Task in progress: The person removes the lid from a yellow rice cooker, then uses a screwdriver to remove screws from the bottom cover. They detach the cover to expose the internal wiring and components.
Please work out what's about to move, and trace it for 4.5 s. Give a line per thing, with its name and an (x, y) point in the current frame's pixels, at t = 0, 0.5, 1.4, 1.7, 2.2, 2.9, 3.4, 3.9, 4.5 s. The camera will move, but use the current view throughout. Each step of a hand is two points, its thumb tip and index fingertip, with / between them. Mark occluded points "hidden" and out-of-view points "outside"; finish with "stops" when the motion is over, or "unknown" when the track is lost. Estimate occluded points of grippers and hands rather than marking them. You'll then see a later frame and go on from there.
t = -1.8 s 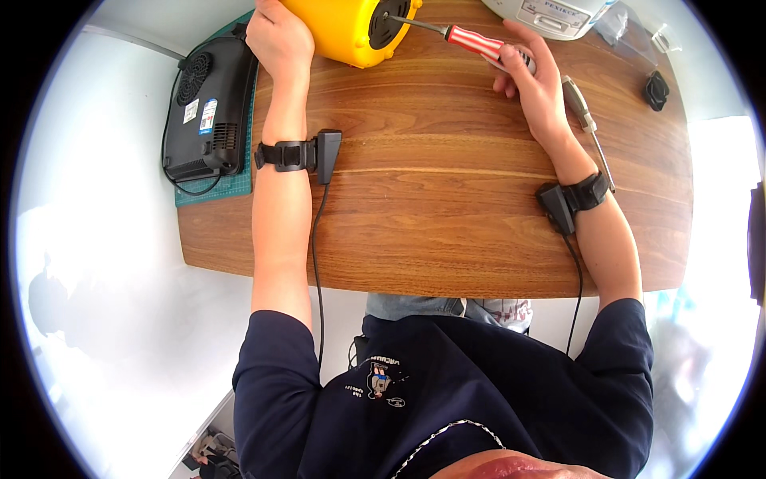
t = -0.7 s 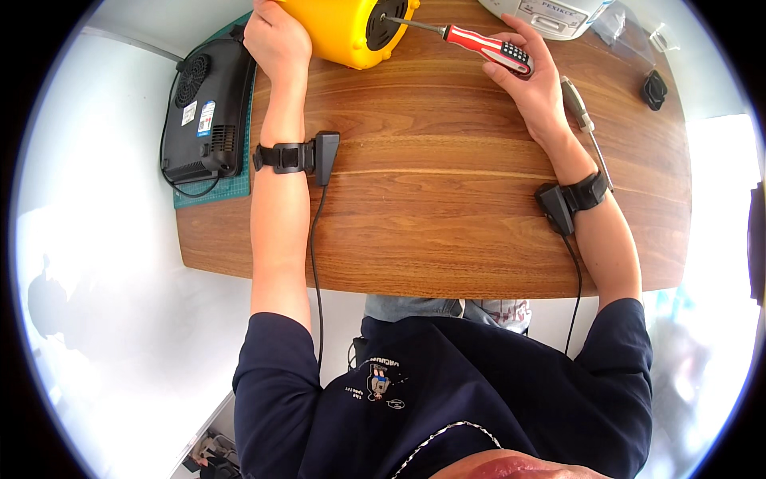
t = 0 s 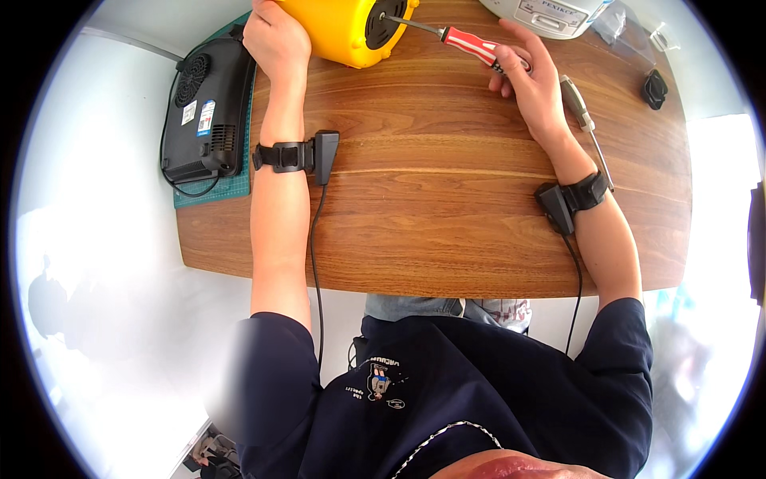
stars-and-stripes screwdriver: (470, 44) (470, 45) (468, 45) (471, 45) (473, 41) (473, 43) (469, 48) (470, 50) (467, 66)
right hand: (489, 60)/(502, 23) (488, 59)/(500, 26) (476, 61)/(486, 26) (479, 63)/(493, 25) (501, 45)/(499, 23) (495, 50)/(498, 22) (486, 56)/(489, 24) (492, 54)/(484, 39) (485, 71)/(482, 57)

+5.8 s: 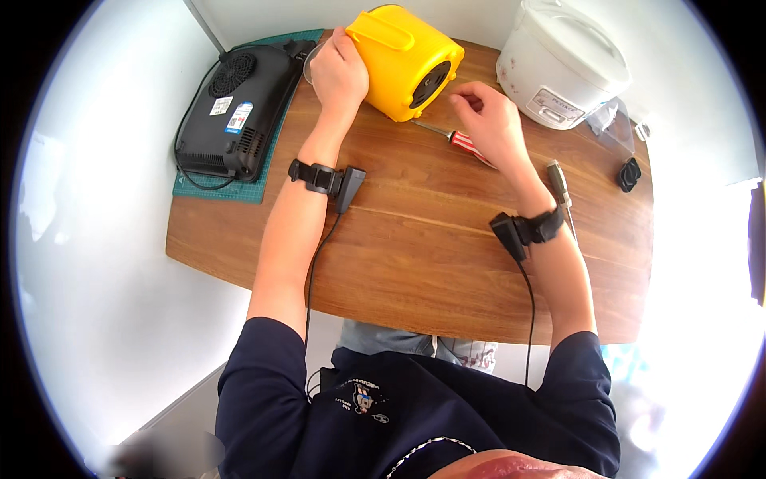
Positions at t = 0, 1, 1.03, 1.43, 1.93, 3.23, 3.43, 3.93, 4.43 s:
small metal screw: (431, 83) (430, 85) (430, 86) (435, 85) (464, 89) (508, 116) (508, 113) (507, 125) (507, 128)
right hand: (458, 100)/(459, 96) (431, 90)/(434, 87) (431, 90)/(435, 87) (436, 91)/(440, 86) (472, 96)/(474, 92) (510, 118)/(502, 116) (512, 116)/(505, 114) (512, 126)/(512, 125) (506, 119)/(511, 117)

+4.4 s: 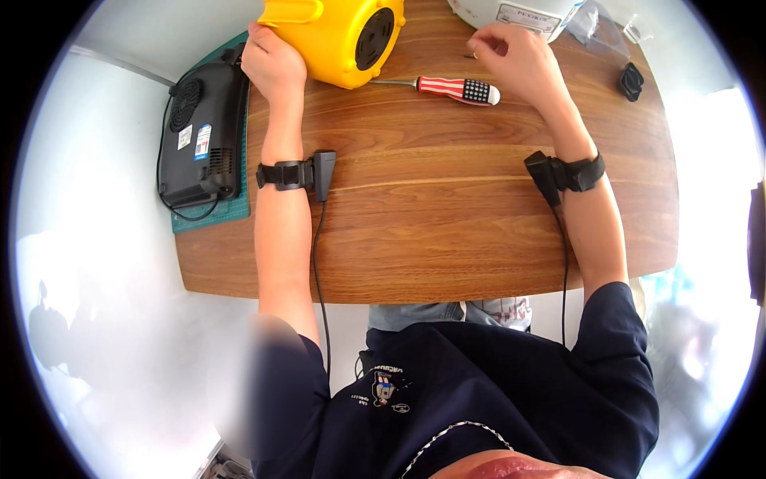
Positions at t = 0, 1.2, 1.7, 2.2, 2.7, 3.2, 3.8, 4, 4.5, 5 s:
stars-and-stripes screwdriver: (443, 87) (465, 59) (456, 42) (447, 49) (461, 44) (477, 30) (472, 31) (483, 10) (456, 11) (468, 16)
right hand: (472, 47)/(479, 44) (482, 69)/(483, 51) (470, 55)/(474, 38) (457, 59)/(454, 40) (474, 48)/(464, 27) (489, 39)/(485, 22) (482, 38)/(481, 17) (496, 11)/outside outside outside

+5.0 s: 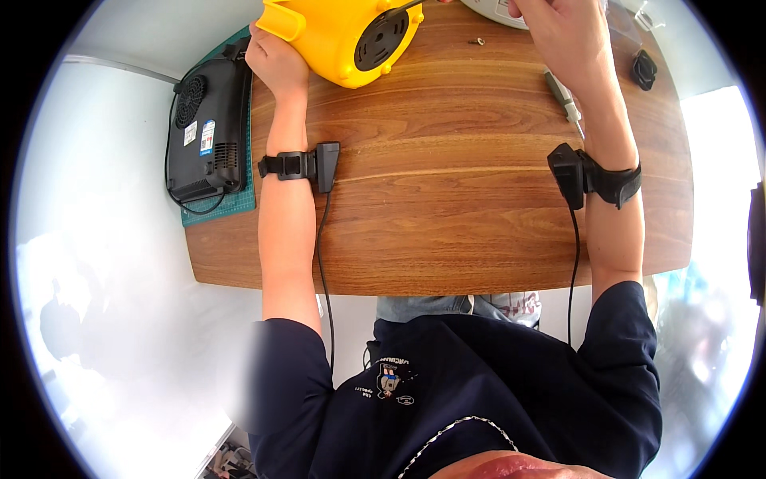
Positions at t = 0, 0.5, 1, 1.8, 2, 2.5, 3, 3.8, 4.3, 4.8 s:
yellow rice cooker: (345, 32) (340, 31) (341, 29) (351, 22) (362, 21) (379, 27) (376, 27) (379, 25) (383, 26) (387, 26)
stars-and-stripes screwdriver: outside (473, 4) (411, 81) (400, 95) stops
left hand: (253, 26)/(288, 19) (250, 27)/(282, 22) (249, 29)/(283, 24) (256, 24)/(283, 11) (269, 21)/(294, 8) (285, 11)/(315, 9) (289, 18)/(312, 8) (284, 17)/(308, 11) (284, 14)/(311, 13) (286, 15)/(314, 14)
right hand: outside outside (425, 65)/(425, 53) (423, 53)/(419, 32) (415, 39)/(409, 16) (412, 28)/(407, 8) (411, 31)/(403, 10) (413, 56)/(403, 35) (424, 48)/(414, 34) (425, 51)/(411, 30)

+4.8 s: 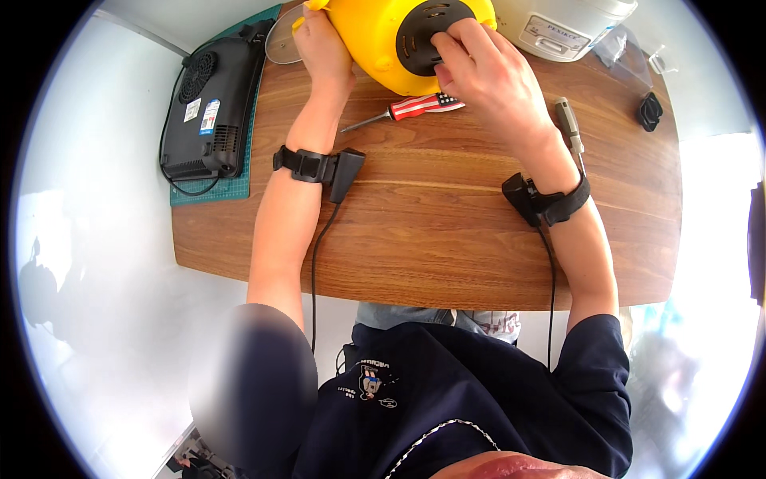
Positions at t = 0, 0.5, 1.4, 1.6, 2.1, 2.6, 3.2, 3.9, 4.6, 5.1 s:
yellow rice cooker: (409, 34) (415, 33) (410, 29) (417, 31) (423, 36) (427, 36) (393, 27) (434, 24) (540, 155) (485, 136)
left hand: (312, 4)/(339, 9) (315, 5)/(341, 3) (311, 17)/(335, 2) (323, 15)/(342, 3) (328, 5)/outside (336, 9)/(356, 9) (302, 19)/(324, 3) (375, 6)/outside (451, 119)/(464, 112) (414, 91)/(427, 76)
right hand: (446, 65)/(438, 43) (448, 52)/(442, 41) (436, 42)/(461, 16) (444, 36)/(476, 14) (459, 46)/outside (464, 47)/outside (461, 41)/outside (567, 18)/outside (589, 144)/(573, 131) (552, 131)/(531, 124)

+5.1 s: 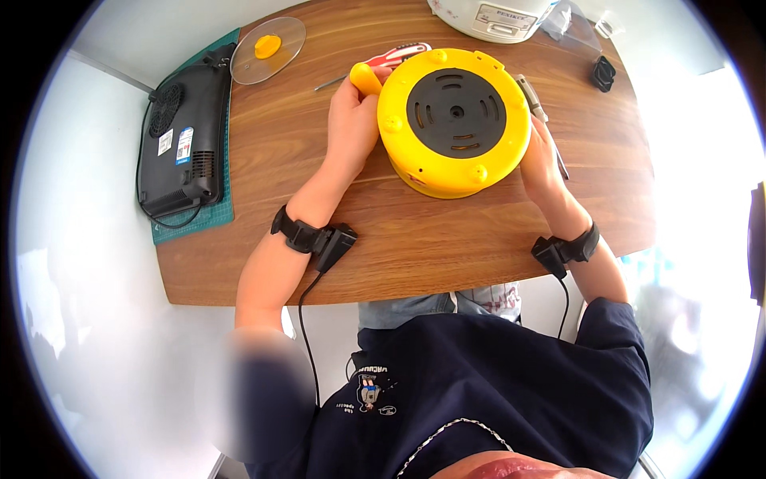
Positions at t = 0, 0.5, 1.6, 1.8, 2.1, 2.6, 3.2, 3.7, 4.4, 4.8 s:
yellow rice cooker: (452, 122) (436, 123) (435, 127) (436, 128) (442, 125) (452, 127) (449, 128) (460, 124) stops
grey-handled screwdriver: (540, 113) (540, 113) (540, 113) (540, 113) (540, 113) (540, 113) (570, 75) (591, 67) (578, 87) (572, 94)
left hand: (380, 91)/(389, 75) (333, 73)/(346, 42) (418, 128)/(418, 120) (426, 129)/(433, 118) (439, 116)/(466, 115) (440, 112)/(463, 113) (467, 156)/(496, 87) (474, 156)/(498, 87) stops
right hand: (514, 107)/(493, 104) (504, 81)/(476, 79) (488, 74)/(455, 79) (489, 74)/(455, 79) (486, 74)/(453, 80) (490, 70)/(488, 60) (569, 41)/(573, 31) (634, 39)/(631, 19) (614, 70)/(612, 56) (607, 83)/(606, 70)

